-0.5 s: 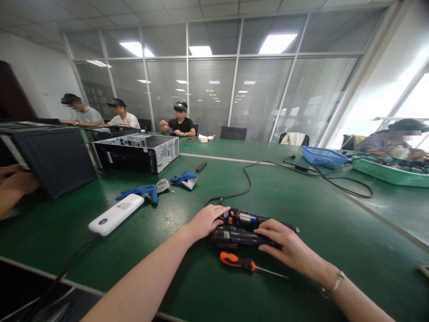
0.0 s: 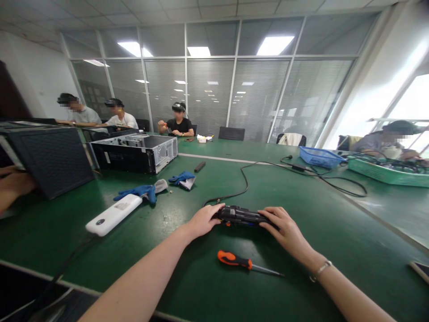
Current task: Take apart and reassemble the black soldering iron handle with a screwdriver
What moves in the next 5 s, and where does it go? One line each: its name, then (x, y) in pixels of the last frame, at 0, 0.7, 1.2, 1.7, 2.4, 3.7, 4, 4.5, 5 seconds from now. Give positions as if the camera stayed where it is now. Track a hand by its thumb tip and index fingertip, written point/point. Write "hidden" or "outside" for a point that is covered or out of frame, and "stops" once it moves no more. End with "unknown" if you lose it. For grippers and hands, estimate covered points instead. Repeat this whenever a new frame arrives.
black corded soldering iron body: (249, 222) (250, 222) (250, 221) (250, 220) (251, 221) (252, 226) (251, 229) stops
black handle cover: (244, 215) (244, 216) (244, 215) (244, 214) (246, 215) (245, 220) (245, 224) stops
orange and black screwdriver: (240, 261) (240, 261) (240, 261) (240, 261) (240, 261) (236, 257) (265, 210) (250, 224) (247, 222)
left hand: (219, 223)/(225, 205) (219, 223)/(225, 202) (219, 221)/(225, 201) (219, 221)/(224, 199) (224, 218)/(229, 205) (227, 229)/(231, 214) (228, 234)/(231, 219) stops
right hand: (263, 223)/(257, 212) (259, 223)/(253, 213) (260, 223)/(255, 213) (260, 222)/(253, 211) (259, 222)/(253, 213) (238, 265)/(234, 258) (257, 217)/(272, 192) (247, 230)/(242, 218) (250, 232)/(248, 214)

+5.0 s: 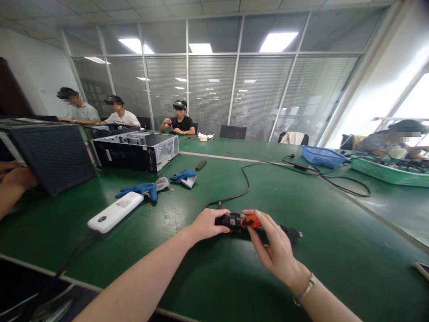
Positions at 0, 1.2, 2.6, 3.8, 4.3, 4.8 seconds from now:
black handle cover: (244, 224) (245, 223) (246, 224) (252, 230) stops
orange and black screwdriver: (249, 221) (250, 228) (249, 223) (262, 206) (260, 210) (258, 208)
left hand: (230, 233)/(234, 217) (230, 233)/(234, 217) (230, 232)/(234, 215) (237, 242)/(239, 222) stops
right hand: (252, 231)/(251, 214) (248, 232)/(247, 218) (251, 231)/(254, 211) (257, 214)/(268, 193) (258, 215)/(263, 196) (258, 217)/(266, 196)

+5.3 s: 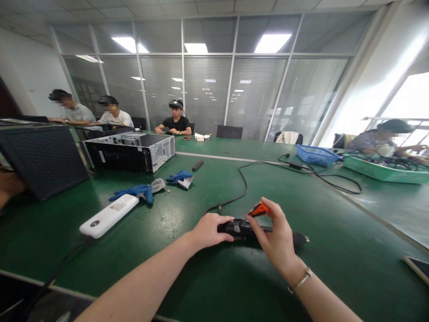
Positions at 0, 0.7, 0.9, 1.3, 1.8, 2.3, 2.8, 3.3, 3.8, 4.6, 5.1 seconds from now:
black handle cover: (249, 230) (249, 230) (249, 230) (249, 229) (249, 230) (248, 229) (271, 233) stops
orange and black screwdriver: (257, 211) (255, 213) (255, 210) (256, 210) (256, 213) (252, 231) (233, 229) (229, 224) (229, 224) (231, 224) (231, 226)
left hand: (235, 244)/(235, 220) (235, 243)/(235, 219) (234, 243)/(236, 220) (235, 243)/(236, 219) (235, 243)/(236, 220) (236, 244)/(237, 220) (234, 238)/(238, 231) (233, 237)/(233, 233) stops
right hand: (253, 218)/(261, 199) (253, 219)/(260, 199) (254, 220)/(261, 197) (254, 219)/(261, 197) (253, 218)/(259, 199) (252, 237)/(262, 231) (234, 232)/(227, 220) (233, 229)/(224, 214) (234, 232)/(225, 217) stops

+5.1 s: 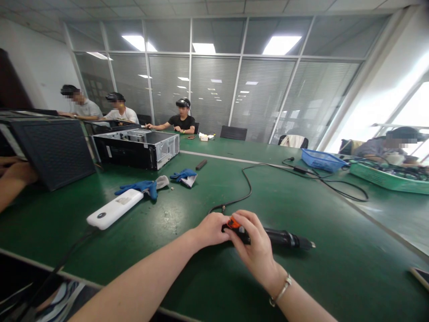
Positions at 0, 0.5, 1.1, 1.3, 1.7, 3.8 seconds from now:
black corded soldering iron body: (267, 238) (269, 238) (268, 237) (264, 237) (264, 237) (349, 223)
black handle cover: (271, 234) (272, 235) (270, 234) (255, 235) (254, 231) (347, 209)
orange and black screwdriver: (234, 225) (236, 226) (234, 223) (241, 229) (236, 265) (243, 263)
left hand: (235, 237)/(236, 234) (235, 237)/(237, 232) (237, 238)/(236, 232) (237, 239)/(241, 225) (238, 242)/(241, 220) (221, 213)/(225, 213)
right hand: (235, 231)/(232, 215) (236, 230)/(232, 216) (240, 232)/(237, 217) (245, 240)/(254, 223) (242, 272)/(227, 258) (351, 220)/(362, 222)

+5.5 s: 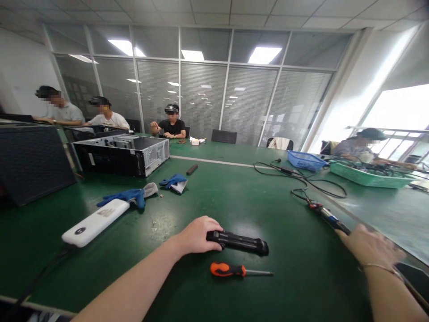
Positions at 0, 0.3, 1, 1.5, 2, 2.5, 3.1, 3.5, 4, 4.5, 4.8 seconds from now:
black corded soldering iron body: (337, 223) (311, 224) (241, 226) stops
black handle cover: (238, 241) (237, 241) (239, 241) (237, 223) (233, 222) stops
left hand: (221, 253)/(225, 233) (221, 254)/(225, 234) (222, 249)/(229, 232) (223, 233)/(226, 216) (207, 234)/(213, 205) (208, 237)/(213, 202) (209, 231)/(216, 213) (207, 230)/(216, 213) (207, 229)/(216, 213) (206, 230)/(215, 214) (208, 227)/(215, 212)

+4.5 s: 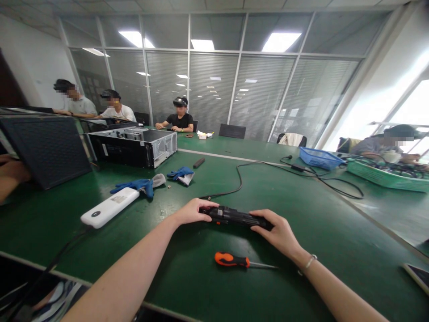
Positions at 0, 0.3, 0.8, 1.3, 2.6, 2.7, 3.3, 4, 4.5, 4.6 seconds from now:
black corded soldering iron body: (243, 221) (243, 219) (242, 220) (243, 219) (243, 220) (242, 219) (247, 229) (251, 229) stops
black handle cover: (237, 215) (237, 214) (236, 215) (237, 214) (237, 214) (237, 214) (241, 224) stops
orange and black screwdriver: (238, 261) (238, 261) (238, 261) (238, 261) (238, 261) (238, 261) (238, 261) (269, 216) (252, 228) (247, 230)
left hand: (212, 222)/(221, 207) (213, 218)/(221, 205) (214, 218)/(221, 205) (213, 216)/(220, 204) (213, 215)/(221, 204) (213, 215)/(220, 204) (221, 233)/(224, 216) (226, 237)/(231, 217) stops
right hand: (254, 226)/(251, 214) (254, 224)/(250, 214) (254, 225)/(251, 214) (254, 224)/(251, 213) (253, 224)/(250, 214) (252, 224)/(250, 214) (252, 236)/(251, 219) (261, 221)/(279, 197) (248, 234)/(246, 221) (247, 237)/(241, 225)

